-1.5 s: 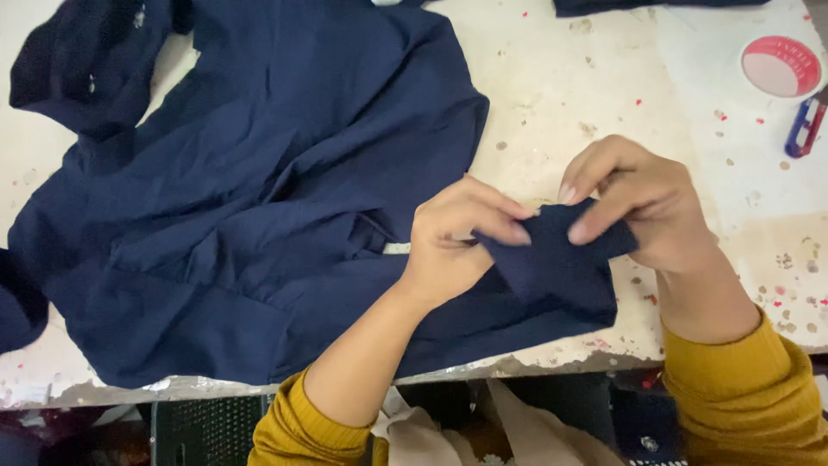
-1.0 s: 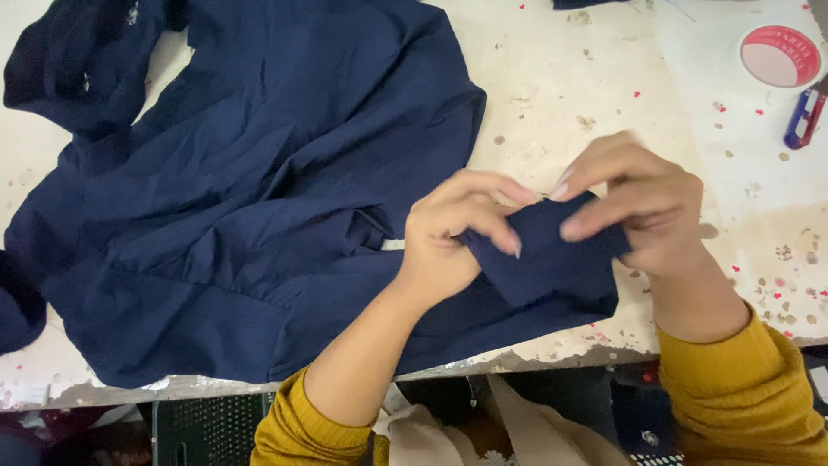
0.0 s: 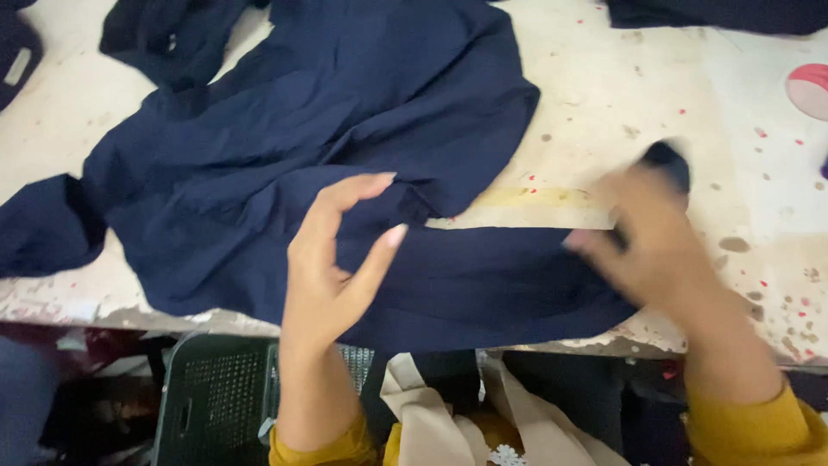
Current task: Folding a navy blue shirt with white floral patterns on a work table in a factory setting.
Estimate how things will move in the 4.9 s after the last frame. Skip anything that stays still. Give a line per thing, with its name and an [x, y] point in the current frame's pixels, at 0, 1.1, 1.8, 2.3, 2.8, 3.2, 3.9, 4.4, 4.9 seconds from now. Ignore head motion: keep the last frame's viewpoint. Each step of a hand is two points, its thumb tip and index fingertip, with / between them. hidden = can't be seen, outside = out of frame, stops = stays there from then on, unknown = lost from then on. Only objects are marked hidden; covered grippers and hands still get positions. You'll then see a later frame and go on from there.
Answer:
navy blue shirt with white flowers: [349, 155] [491, 178] [528, 142] [519, 165] [515, 168] [513, 172] [506, 172] [497, 174] [497, 173]
left hand: [397, 223]/[386, 184] [478, 366]/[464, 297] [235, 264]/[272, 233] [292, 245]/[290, 210] [237, 265]/[241, 262] [248, 289]/[255, 273] [147, 261]/[167, 256] [151, 261]/[191, 275] [186, 237]/[205, 231]
right hand: [591, 234]/[600, 184] [491, 371]/[473, 326] unknown

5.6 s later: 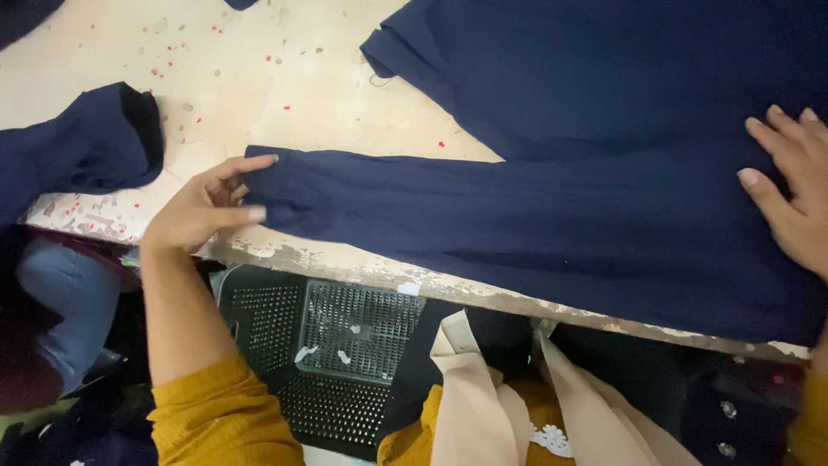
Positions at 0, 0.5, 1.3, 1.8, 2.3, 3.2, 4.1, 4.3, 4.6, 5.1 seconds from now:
navy blue shirt with white flowers: [621, 123] [628, 118] [786, 73] [767, 82] [766, 86] [778, 89] [798, 76] [792, 76] [760, 88] [784, 91]
left hand: [261, 212]/[270, 164] [265, 181]/[236, 165] [678, 108]/[665, 67] [678, 152]/[678, 90] [696, 153]/[687, 78] [691, 154]/[702, 44] [666, 164]/[659, 190] [665, 159]/[661, 188] [689, 174]/[675, 157] [692, 111]/[630, 143]
right hand: [749, 173]/[753, 124] [748, 173]/[753, 124] [676, 161]/[677, 122] [707, 158]/[696, 138] [702, 155]/[703, 131] [716, 144]/[730, 130] [752, 230]/[711, 212] [760, 226]/[716, 206] [714, 130]/[736, 141] [692, 143]/[708, 116]

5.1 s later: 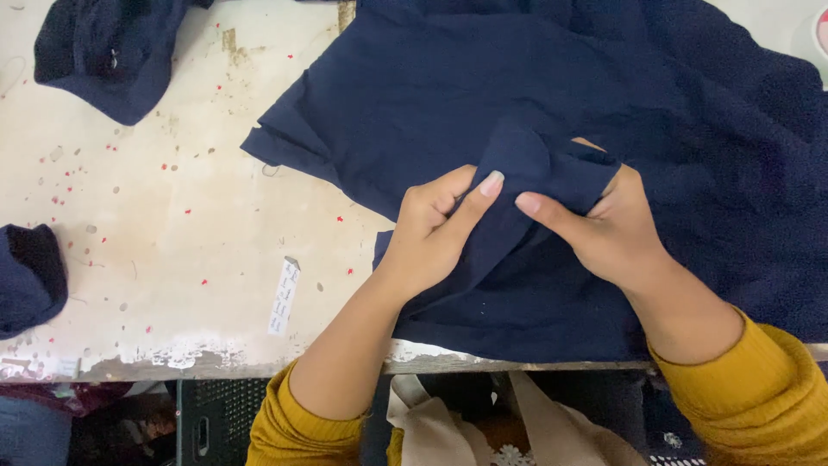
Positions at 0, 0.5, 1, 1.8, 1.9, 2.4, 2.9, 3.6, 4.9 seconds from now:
navy blue shirt with white flowers: [569, 149] [568, 154] [566, 155] [571, 157] [572, 157] [579, 168] [514, 173] [509, 183] [505, 215]
left hand: [495, 183]/[455, 217] [474, 179]/[489, 218] [502, 207]/[500, 212] [506, 215]/[491, 219] [511, 217]/[495, 222] [458, 279]/[471, 236] [183, 254]/[110, 245] [427, 320]/[421, 255] [477, 348]/[484, 290]
right hand: [522, 198]/[531, 170] [545, 190]/[539, 176] [539, 188]/[543, 184] [557, 177]/[539, 184] [544, 187]/[544, 196] [589, 249]/[542, 178] outside/[807, 189] [622, 372]/[598, 288] [690, 322]/[677, 255]

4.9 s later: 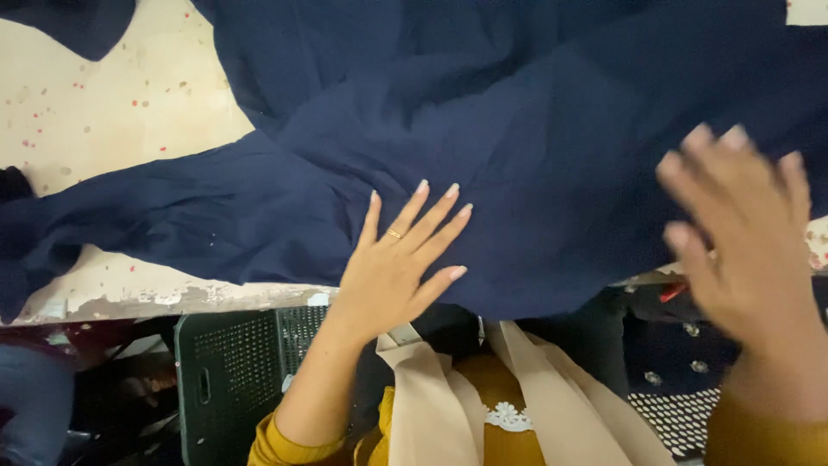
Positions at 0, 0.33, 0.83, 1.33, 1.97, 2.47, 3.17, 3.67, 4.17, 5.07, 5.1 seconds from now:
navy blue shirt with white flowers: [492, 129] [482, 117] [499, 95] [593, 98] [514, 118] [530, 138] [526, 135] [521, 148] [527, 143] stops
left hand: [463, 268]/[471, 210] [341, 226]/[338, 199] [243, 151]/[229, 137] [674, 266]/[713, 223] [510, 288]/[554, 256] [479, 252]/[497, 199] [359, 275]/[330, 254] [374, 303]/[379, 314] [394, 307]/[364, 288] [422, 293]/[416, 248] [417, 289]/[414, 248]
right hand: [676, 229]/[667, 164] [624, 227]/[658, 154] [463, 318]/[462, 240] [477, 340]/[494, 303] [570, 63]/[575, 54] [760, 180]/[772, 131] [506, 256]/[501, 223] [528, 247]/[507, 252] [522, 283]/[508, 254] [524, 275]/[510, 254] [524, 275]/[510, 254]

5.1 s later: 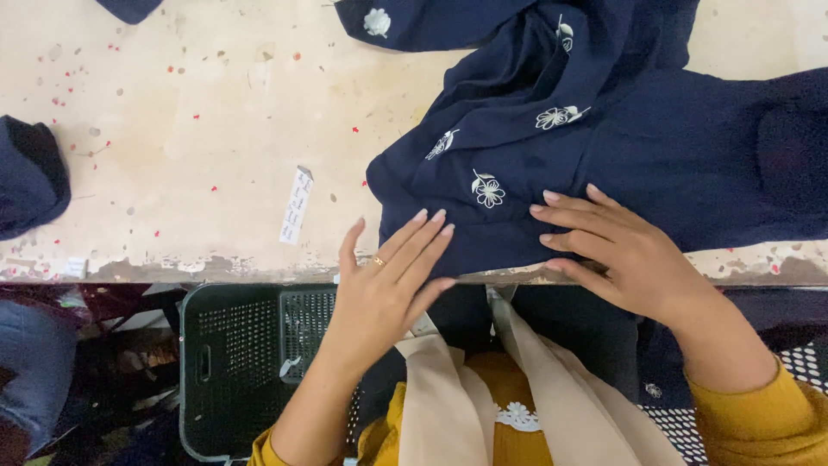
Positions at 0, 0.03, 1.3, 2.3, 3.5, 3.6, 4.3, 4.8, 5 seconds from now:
navy blue shirt with white flowers: [576, 136] [575, 137] [578, 66] [572, 120] [569, 111] [571, 108] [584, 94] [582, 75] [582, 77]
left hand: [454, 278]/[452, 232] [448, 274]/[450, 232] [419, 79]/[433, 72] [451, 242]/[468, 197] [396, 106]/[382, 79] [382, 150]/[355, 116] [423, 76]/[417, 67] [454, 131]/[451, 71] [449, 150]/[444, 95]
right hand: [554, 268]/[541, 246] [554, 268]/[541, 246] [581, 93]/[567, 86] [555, 242]/[528, 188] [547, 73]/[535, 23] [569, 102]/[561, 55] [591, 112]/[572, 117] [572, 147]/[606, 101] [578, 154]/[607, 126]

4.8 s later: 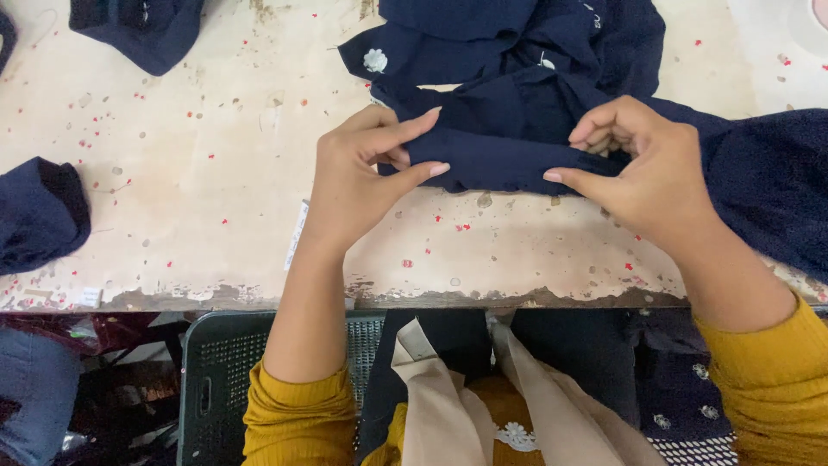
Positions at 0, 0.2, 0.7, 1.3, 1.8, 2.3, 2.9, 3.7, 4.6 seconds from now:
navy blue shirt with white flowers: [550, 116] [550, 118] [555, 127] [562, 147] [551, 169] [559, 160] [556, 158] [563, 169] [563, 172]
left hand: [441, 165]/[436, 115] [437, 182]/[430, 135] [448, 219]/[446, 184] [440, 249]/[439, 245] [431, 290]/[455, 281] [491, 247]/[490, 229] [497, 242]/[474, 227] [520, 245]/[502, 216] [524, 298]/[523, 252]
right hand: [548, 177]/[574, 137] [554, 184]/[578, 159] [564, 211]/[570, 199] [575, 248]/[562, 245] [500, 264]/[472, 235] [495, 254]/[488, 218] [533, 274]/[526, 265] [554, 283]/[534, 265] [554, 283]/[534, 269]

